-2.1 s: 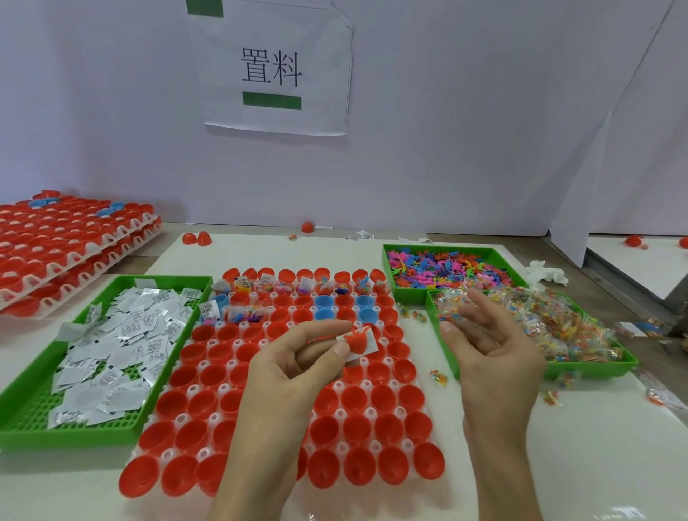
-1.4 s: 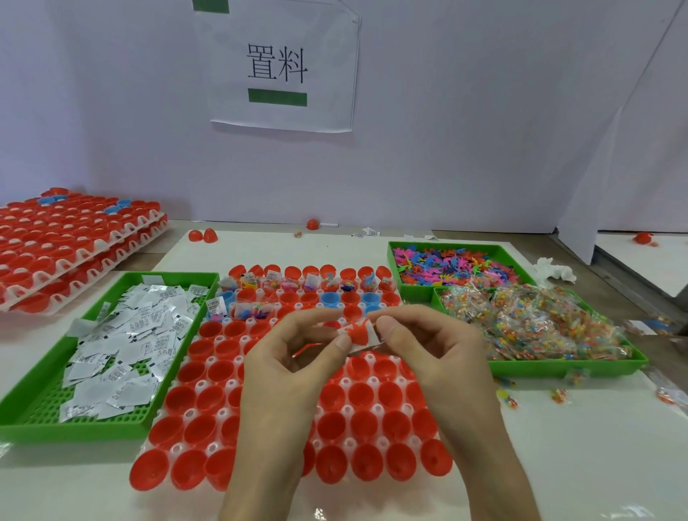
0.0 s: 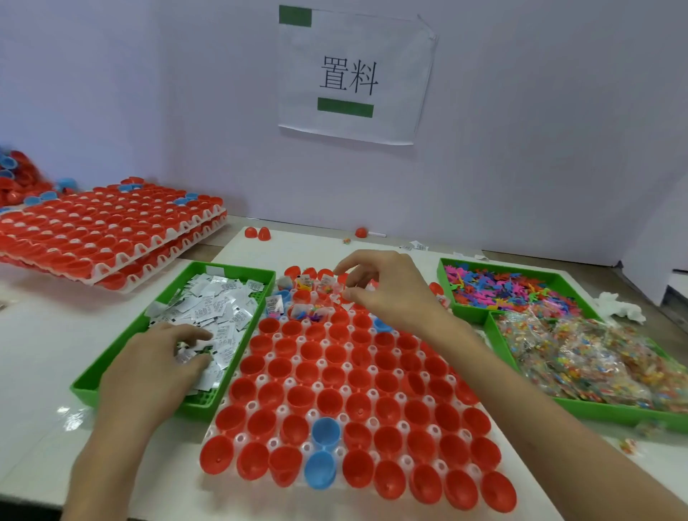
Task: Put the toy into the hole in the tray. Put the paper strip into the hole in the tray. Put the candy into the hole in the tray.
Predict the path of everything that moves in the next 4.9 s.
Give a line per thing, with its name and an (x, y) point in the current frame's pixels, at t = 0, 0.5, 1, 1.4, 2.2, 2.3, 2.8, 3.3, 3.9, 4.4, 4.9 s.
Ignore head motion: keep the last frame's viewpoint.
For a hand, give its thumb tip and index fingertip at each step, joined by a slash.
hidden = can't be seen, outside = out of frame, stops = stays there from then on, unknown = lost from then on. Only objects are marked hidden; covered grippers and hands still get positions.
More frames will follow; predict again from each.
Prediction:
white paper strip with red toy: (344, 291) (334, 307) (334, 311) (338, 312) stops
white paper strip: hidden hidden hidden hidden hidden hidden (241, 304) (376, 276) (393, 332) (417, 338) (440, 349)
yellow plastic toy: hidden hidden hidden hidden hidden hidden hidden hidden hidden (454, 306) (435, 338)
left hand: (211, 353)/(217, 337) (216, 349)/(219, 335) (205, 346)/(213, 335) (207, 345)/(214, 338) (188, 338)/(209, 316) (181, 335)/(203, 310) (229, 308)/(253, 284) (362, 262)/(372, 245) (380, 316)/(410, 300) (414, 329)/(410, 312) (446, 340)/(441, 317)
right hand: (344, 292)/(334, 275) (338, 300)/(325, 284) (341, 310)/(327, 293) (342, 309)/(329, 296) (495, 298)/(493, 300) (495, 300)/(495, 303) (486, 296)/(490, 304) (489, 292)/(492, 299) (475, 300)/(482, 305) (473, 291)/(455, 295) (434, 321)/(433, 326)

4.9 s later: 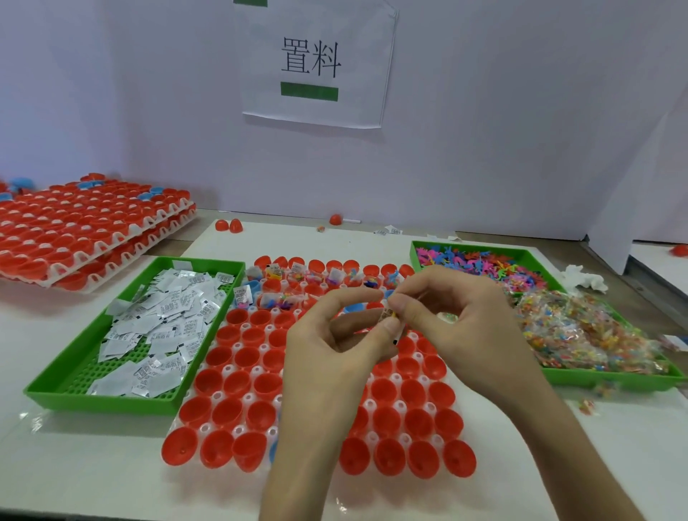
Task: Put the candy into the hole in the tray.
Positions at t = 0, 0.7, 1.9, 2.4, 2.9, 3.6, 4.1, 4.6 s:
white paper strip: (393, 324) (400, 321) (442, 343) (434, 354) (401, 330) (353, 323) (331, 280) (325, 302)
yellow plastic toy: (389, 315) (396, 317) (440, 337) (436, 340) (400, 327) (361, 309) (334, 287) hidden
clear candy packet: hidden hidden (448, 322) (431, 338) (394, 319) (350, 314) (332, 277) hidden
left hand: (399, 316)/(393, 293) (406, 324)/(394, 302) (443, 350)/(423, 306) (435, 349)/(437, 343) (393, 337)/(394, 338) (358, 320)/(356, 316) (199, 297)/(206, 292) (196, 334)/(198, 326)
right hand: (390, 299)/(388, 303) (501, 347)/(503, 343) (458, 326)/(441, 324) (440, 349)/(437, 343) (475, 282)/(468, 276) (350, 317)/(346, 310) (333, 279)/(334, 278) (326, 302)/(325, 302)

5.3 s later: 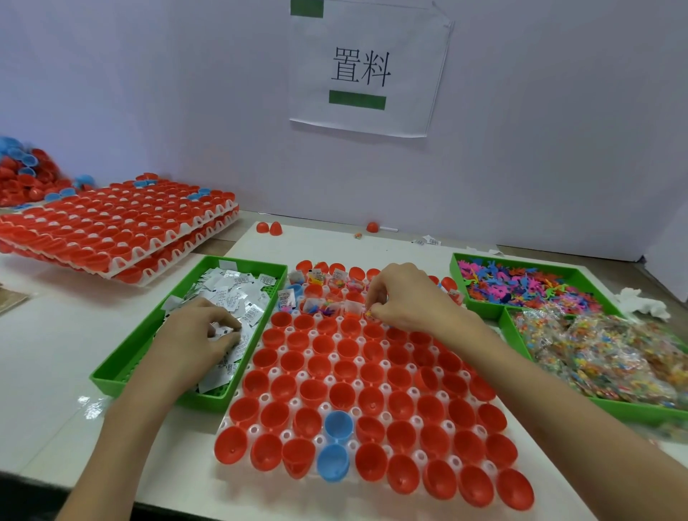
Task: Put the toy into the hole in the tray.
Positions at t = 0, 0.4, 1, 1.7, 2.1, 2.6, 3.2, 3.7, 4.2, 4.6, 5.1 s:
white paper strip: hidden hidden hidden (210, 296) (380, 290) (436, 315) (465, 315) (450, 322) (460, 343) (437, 340) (439, 341)
white paper strip: hidden hidden hidden hidden (360, 290) (409, 315) (390, 319) hidden hidden hidden hidden
blue plastic toy: hidden hidden hidden hidden (462, 272) (455, 307) (460, 326) (454, 332) (473, 342) (451, 336) (452, 338)
left hand: (241, 332)/(242, 328) (241, 333)/(243, 328) (234, 333)/(233, 338) (192, 285)/(201, 281) (364, 281)/(369, 266) (425, 308)/(421, 300) (385, 314)/(387, 308) (421, 320)/(414, 296) (473, 354)/(469, 336) (455, 352)/(444, 341) (458, 349)/(446, 344)
right hand: (376, 303)/(364, 305) (373, 306)/(360, 299) (481, 286)/(482, 281) (494, 276)/(494, 270) (479, 256)/(463, 239) (456, 314)/(461, 277) (471, 330)/(480, 290) (451, 335)/(464, 312) (544, 345)/(541, 328) (543, 377)/(538, 360) (559, 381)/(551, 369)

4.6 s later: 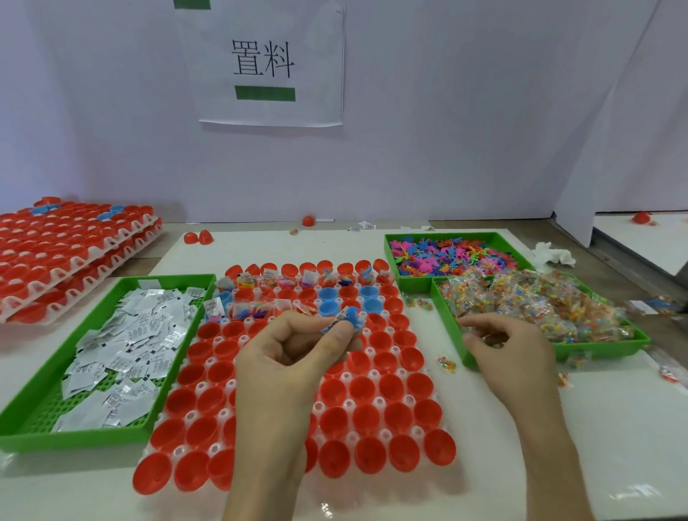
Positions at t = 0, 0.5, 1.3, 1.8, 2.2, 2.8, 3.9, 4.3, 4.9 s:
white paper strip: (335, 324) (336, 324) (343, 329) (364, 329) (372, 339) (375, 340) (329, 292) hidden hidden
blue plastic toy: (348, 318) (348, 319) (356, 324) (375, 324) (389, 336) (393, 341) (331, 291) (330, 307) (331, 308)
clear candy packet: hidden hidden (479, 326) (457, 302) (378, 325) (376, 335) (316, 286) hidden hidden
left hand: (350, 332)/(345, 323) (352, 330)/(346, 326) (360, 334)/(353, 332) (401, 351)/(375, 345) (406, 357)/(382, 344) (413, 359)/(382, 350) (195, 325)/(202, 313) (171, 324)/(168, 324) (165, 329)/(164, 329)
right hand: (464, 338)/(456, 323) (479, 338)/(469, 329) (487, 323)/(488, 314) (459, 294)/(472, 281) (385, 317)/(389, 304) (400, 321)/(392, 303) (332, 289)/(321, 289) (321, 305)/(317, 305) (324, 301)/(317, 305)

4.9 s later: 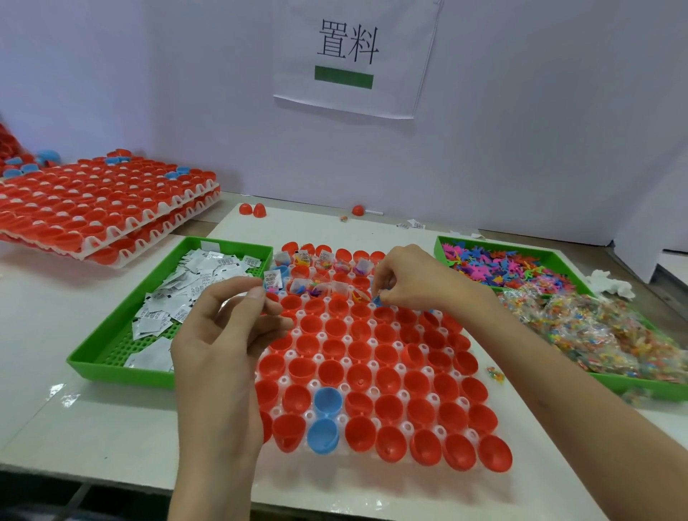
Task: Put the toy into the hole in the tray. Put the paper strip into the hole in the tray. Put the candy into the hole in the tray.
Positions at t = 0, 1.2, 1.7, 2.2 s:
left hand: (257, 289)/(266, 289) (228, 316)/(230, 307) (226, 314)/(232, 318) (232, 310)/(236, 312)
right hand: (381, 291)/(373, 294) (455, 246)/(446, 242) (489, 268)/(492, 270) (487, 270)/(488, 273)

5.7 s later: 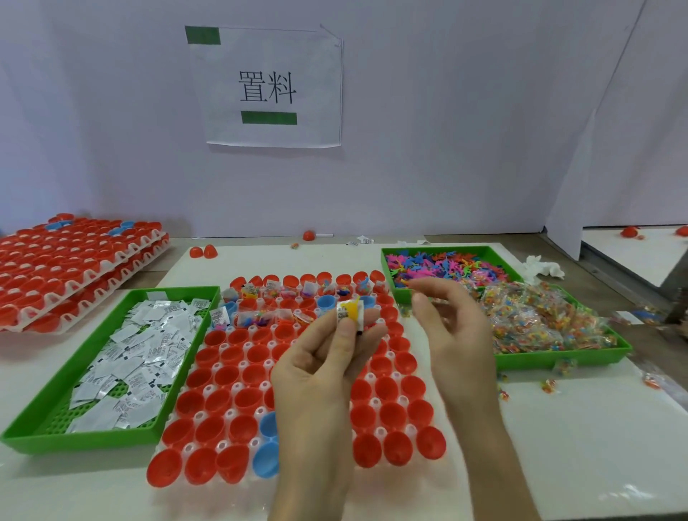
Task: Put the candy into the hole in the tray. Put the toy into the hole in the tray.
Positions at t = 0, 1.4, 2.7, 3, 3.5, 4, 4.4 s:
white paper strip: (350, 316) (361, 334) (362, 363) (352, 348) (350, 311) stops
yellow plastic toy: (350, 309) (365, 333) (368, 349) (355, 344) (351, 313) stops
clear candy packet: hidden (374, 326) (359, 351) (362, 335) (352, 307) (352, 312) (355, 313)
left hand: (377, 296)/(380, 288) (362, 335)/(365, 315) (352, 362)/(347, 361) (314, 365)/(324, 345) (169, 364)/(166, 343) (164, 362)/(164, 356) (163, 362)/(158, 357)
right hand: (416, 291)/(407, 287) (368, 319)/(368, 319) (360, 362)/(355, 350) (350, 349)/(345, 334) (345, 303)/(341, 305) (345, 318)/(339, 309) (405, 267)/(405, 267)

